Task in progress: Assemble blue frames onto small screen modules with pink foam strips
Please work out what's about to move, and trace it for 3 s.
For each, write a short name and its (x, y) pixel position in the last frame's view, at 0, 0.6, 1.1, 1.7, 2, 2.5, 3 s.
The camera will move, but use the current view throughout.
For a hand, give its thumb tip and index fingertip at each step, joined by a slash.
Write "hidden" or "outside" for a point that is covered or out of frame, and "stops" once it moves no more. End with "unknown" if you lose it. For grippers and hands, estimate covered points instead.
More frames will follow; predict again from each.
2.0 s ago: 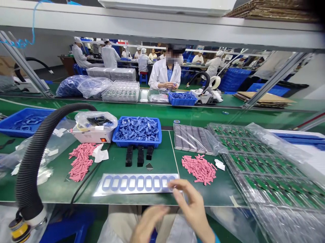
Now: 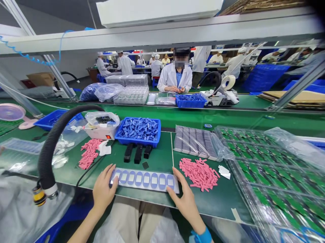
long glossy sheet of blue oval stickers: (144, 180) (144, 181) (143, 182) (140, 179) (141, 179) (138, 180) (136, 184)
left hand: (116, 176)/(116, 166) (118, 181)/(113, 167) (117, 190)/(119, 168) (113, 174)/(113, 163) (116, 177)/(114, 165) (113, 183)/(110, 167) (106, 192)/(101, 172)
right hand: (170, 185)/(174, 170) (166, 190)/(172, 173) (166, 192)/(171, 173) (169, 184)/(178, 168) (168, 185)/(176, 170) (158, 193)/(152, 178) (161, 195)/(160, 177)

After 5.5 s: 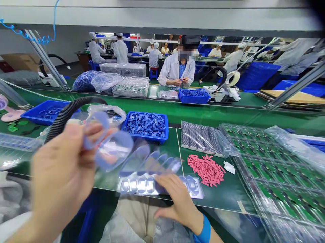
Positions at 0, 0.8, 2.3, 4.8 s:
long glossy sheet of blue oval stickers: (160, 186) (160, 183) (152, 176) (152, 176)
clear film strip with blue oval rings: (129, 154) (176, 166) (171, 165) (171, 165)
small white backlight panel: (231, 169) (231, 169) (231, 169) (217, 156)
small white backlight panel: (228, 165) (228, 165) (228, 165) (217, 156)
left hand: (88, 120)/(108, 125) (138, 195)/(142, 171) (147, 199)/(149, 176) unknown
right hand: (153, 223)/(154, 180) (181, 165)/(183, 160) (153, 160)/(157, 160) (212, 156)/(215, 156)

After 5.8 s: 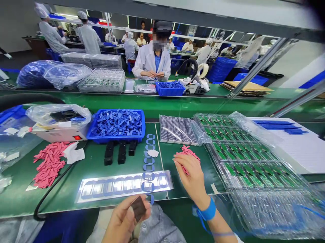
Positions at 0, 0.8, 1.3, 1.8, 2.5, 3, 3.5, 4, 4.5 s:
small dark glass screen: hidden (142, 222) (148, 216) (138, 206) (133, 208) (142, 218) (152, 238) (152, 231) (153, 229)
right hand: (176, 164)/(172, 163) (154, 204)/(148, 211) (169, 217)/(168, 225) (184, 190)/(186, 194) (162, 193)/(164, 178) (150, 235)/(149, 214) outside/(152, 229) (162, 213)/(159, 222) (164, 213)/(160, 221)

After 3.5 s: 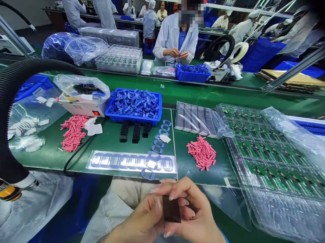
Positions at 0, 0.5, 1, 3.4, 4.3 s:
small dark glass screen: (172, 209) (170, 202) (170, 202) (157, 180) (175, 176)
left hand: (160, 204)/(184, 211) (171, 210)/(176, 194) (174, 209)/(178, 189) (155, 177)/(159, 172) (175, 189)/(165, 152)
right hand: (167, 235)/(172, 201) (180, 190)/(177, 197) (180, 190)/(178, 196) (194, 172)/(196, 178) (177, 185)/(176, 169)

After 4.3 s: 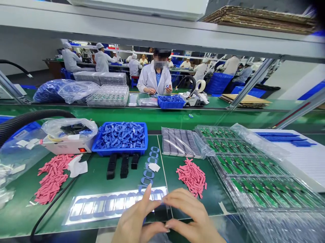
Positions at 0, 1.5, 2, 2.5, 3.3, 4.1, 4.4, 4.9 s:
small dark glass screen: (162, 213) hidden hidden hidden (176, 223) (157, 228) (139, 216) (132, 222)
blue plastic frame: hidden hidden hidden (130, 142) (159, 222) (157, 228) (139, 217) (132, 223)
left hand: (165, 232)/(148, 188) (133, 173)/(135, 166) (134, 137)/(131, 137) (134, 143)/(133, 146) (162, 236)/(148, 201) (156, 242)/(141, 202) (133, 220)/(136, 205) (126, 224)/(132, 210)

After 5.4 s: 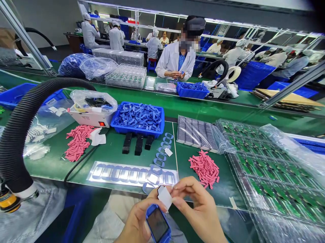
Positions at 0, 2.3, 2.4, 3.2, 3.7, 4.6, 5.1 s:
small dark glass screen: (158, 224) outside outside outside (63, 216) (135, 214) (147, 217)
blue plastic frame: (158, 225) outside outside outside (63, 216) (135, 215) (147, 217)
small white backlight panel: (165, 198) (51, 209) (41, 212) (40, 213) (80, 227) (160, 222) (147, 216)
left hand: (152, 229)/(166, 214) outside outside outside/(16, 240) (55, 215)/(74, 203) (127, 219)/(135, 199) (145, 227)/(145, 205)
right hand: (171, 200)/(175, 190) (52, 211)/(52, 207) (45, 206)/(40, 212) (44, 209)/(37, 215) (81, 230)/(79, 219) (169, 242)/(163, 218) (156, 229)/(149, 217)

